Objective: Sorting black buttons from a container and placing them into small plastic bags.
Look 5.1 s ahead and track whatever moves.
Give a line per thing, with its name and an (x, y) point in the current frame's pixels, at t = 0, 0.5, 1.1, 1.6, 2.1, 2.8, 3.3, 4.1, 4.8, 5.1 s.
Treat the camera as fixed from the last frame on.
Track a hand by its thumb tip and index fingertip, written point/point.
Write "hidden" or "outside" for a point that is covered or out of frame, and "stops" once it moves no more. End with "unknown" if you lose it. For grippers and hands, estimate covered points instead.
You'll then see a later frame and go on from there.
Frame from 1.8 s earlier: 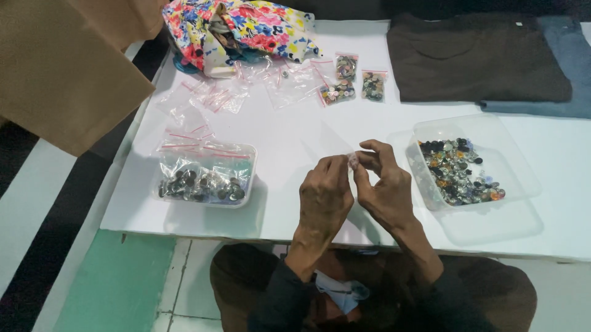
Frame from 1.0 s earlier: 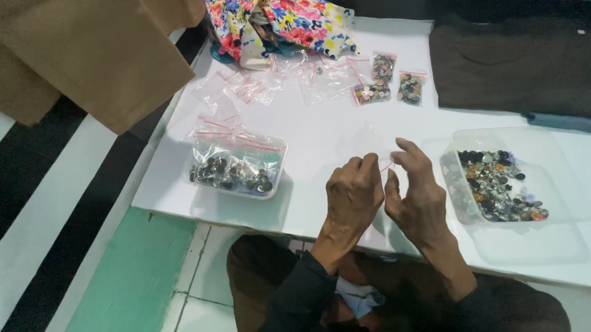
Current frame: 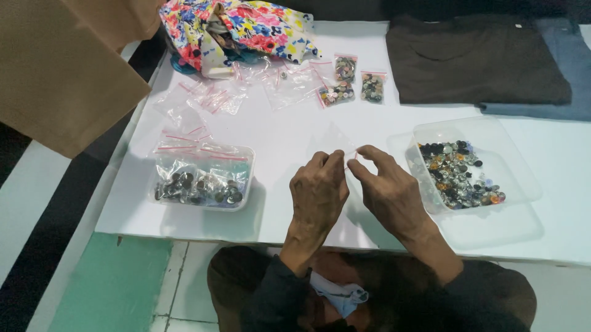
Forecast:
small clear zip bag: (344, 148) (343, 170) (329, 170) (308, 167) (311, 169) (311, 167) (305, 174) (308, 171) (307, 174) (309, 176)
black button: hidden hidden hidden (336, 174) (336, 174) (335, 175) (334, 175) (313, 164) hidden hidden
black button: hidden hidden hidden (323, 180) (323, 180) (323, 180) (323, 180) (323, 180) (328, 180) (325, 163)
left hand: (336, 166)/(342, 158) (335, 165)/(353, 148) (319, 178)/(327, 177) (304, 171)/(306, 171) (305, 172)/(306, 170) (308, 178)/(310, 176) (299, 176)/(302, 175) (305, 179)/(309, 175) stops
right hand: (364, 165)/(352, 166) (351, 171)/(349, 166) (347, 177)/(336, 171) (338, 194)/(334, 182) (341, 194)/(336, 189) (323, 164)/(315, 157) (336, 180)/(333, 171) (321, 162)/(312, 151) (338, 183)/(326, 176) (331, 161)/(322, 156)

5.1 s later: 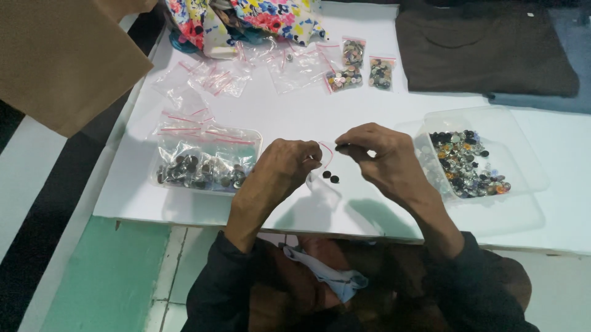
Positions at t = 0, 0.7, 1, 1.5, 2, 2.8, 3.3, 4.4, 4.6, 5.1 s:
small clear zip bag: (319, 161) (314, 162) (316, 164) (325, 165) (341, 177) (344, 184) (336, 187) (235, 159) (240, 159) (247, 156)
black button: (327, 174) (328, 173) (340, 150) hidden hidden hidden hidden hidden hidden hidden
black button: (334, 179) (333, 178) (345, 151) hidden hidden hidden hidden hidden hidden hidden
left hand: (317, 165)/(320, 162) (310, 164)/(313, 161) (313, 165)/(316, 162) (321, 165)/(324, 161) (342, 168)/(338, 161) (346, 171)/(344, 166) (337, 172)/(338, 171) (239, 140)/(237, 130) (239, 138)/(238, 130) (245, 143)/(249, 131)
right hand: (344, 146)/(335, 140) (334, 181)/(326, 170) (344, 153)/(338, 146) (325, 178)/(340, 131) (358, 175)/(354, 141) (353, 168)/(347, 168) (349, 169)/(344, 167) (236, 199)/(236, 175) (233, 200)/(239, 169) (227, 205)/(232, 170)

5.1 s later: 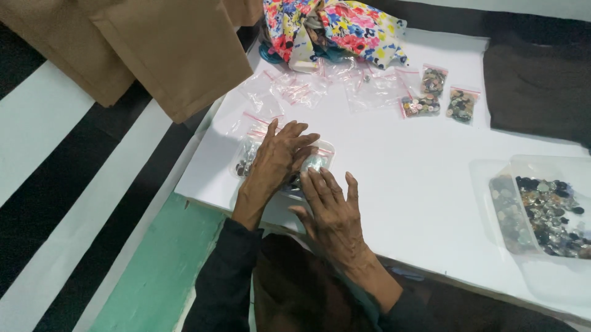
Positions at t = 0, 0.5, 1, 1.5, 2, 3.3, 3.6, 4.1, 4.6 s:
left hand: (310, 151)/(316, 141) (309, 156)/(318, 141) (303, 146)/(312, 132) (313, 146)/(319, 128) (329, 136)/(335, 121) (532, 201)/(543, 200) (535, 205)/(543, 207) (528, 206)/(531, 203) (564, 203)/(570, 188)
right hand: (289, 205)/(300, 174) (293, 203)/(301, 176) (296, 200)/(307, 171) (297, 200)/(308, 169) (313, 205)/(333, 163) (571, 208)/(564, 202) (572, 203)/(562, 199) (573, 214)/(571, 210) (589, 194)/(576, 191)

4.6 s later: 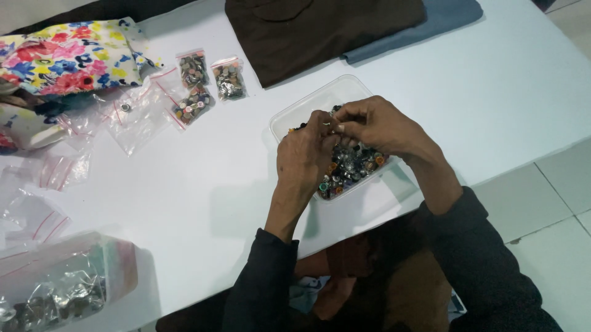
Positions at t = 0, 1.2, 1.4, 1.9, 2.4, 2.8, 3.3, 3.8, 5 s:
black button: hidden (332, 114) (289, 142) (231, 196) stops
black button: (336, 125) (340, 115) (295, 144) (235, 196) stops
left hand: (332, 142)/(327, 127) (323, 125)/(331, 118) (274, 156)/(281, 146) (215, 210)/(219, 204) (217, 210)/(216, 204) (219, 212)/(207, 194) (303, 178)/(302, 168) (318, 166)/(324, 161) (329, 155)/(333, 135)
right hand: (337, 128)/(329, 129) (345, 121)/(339, 111) (300, 152)/(286, 139) (229, 201)/(224, 200) (228, 204)/(220, 196) (225, 210)/(216, 187) (344, 140)/(333, 136) (350, 130)/(343, 125) (346, 138)/(347, 149)

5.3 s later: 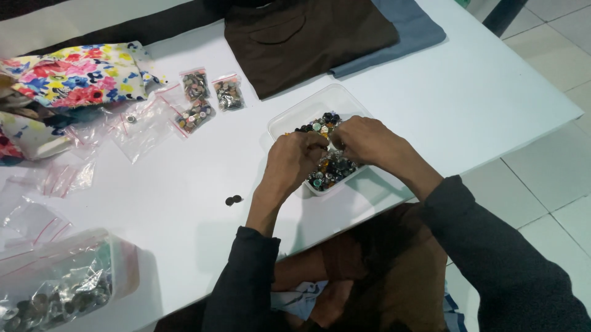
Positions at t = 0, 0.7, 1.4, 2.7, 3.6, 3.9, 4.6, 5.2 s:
left hand: (320, 151)/(328, 145) (319, 152)/(325, 144) (313, 151)/(314, 142) (301, 160)/(316, 142) (299, 156)/(312, 138) (300, 146)/(317, 129) (302, 147)/(317, 128) (302, 152)/(315, 133)
right hand: (343, 151)/(341, 148) (330, 147)/(329, 159) (346, 162)/(344, 161) (332, 127)/(322, 122) (343, 144)/(327, 147) (354, 167)/(344, 178) (348, 141)/(342, 138) (335, 141)/(332, 139)

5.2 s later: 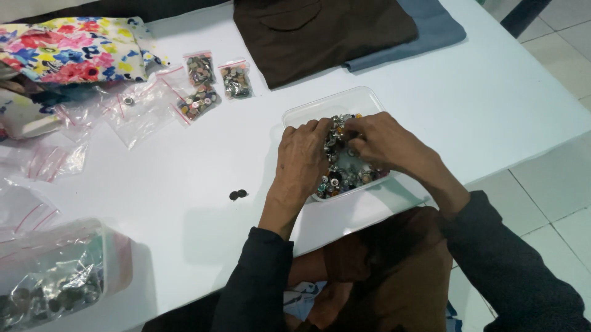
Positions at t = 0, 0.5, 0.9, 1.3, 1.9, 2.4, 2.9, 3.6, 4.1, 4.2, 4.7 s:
black button: hidden hidden hidden (340, 131) (326, 145) (234, 208) (232, 204) (238, 203) stops
black button: hidden hidden (342, 135) (350, 132) (332, 145) (242, 206) (239, 198) stops
left hand: (313, 149)/(330, 129) (316, 151)/(330, 133) (339, 149)/(338, 131) (343, 143)/(342, 125) (324, 157)/(326, 148) (232, 214)/(228, 209) (234, 211)/(226, 202) (305, 176)/(306, 167) (330, 150)/(341, 133) (336, 151)/(339, 134) (338, 148)/(344, 136)
right hand: (351, 139)/(346, 137) (351, 141)/(345, 133) (345, 141)/(337, 137) (355, 138)/(347, 128) (335, 147)/(332, 136) (246, 205)/(240, 203) (245, 201)/(240, 194) (359, 142)/(346, 136) (353, 138)/(348, 143) stops

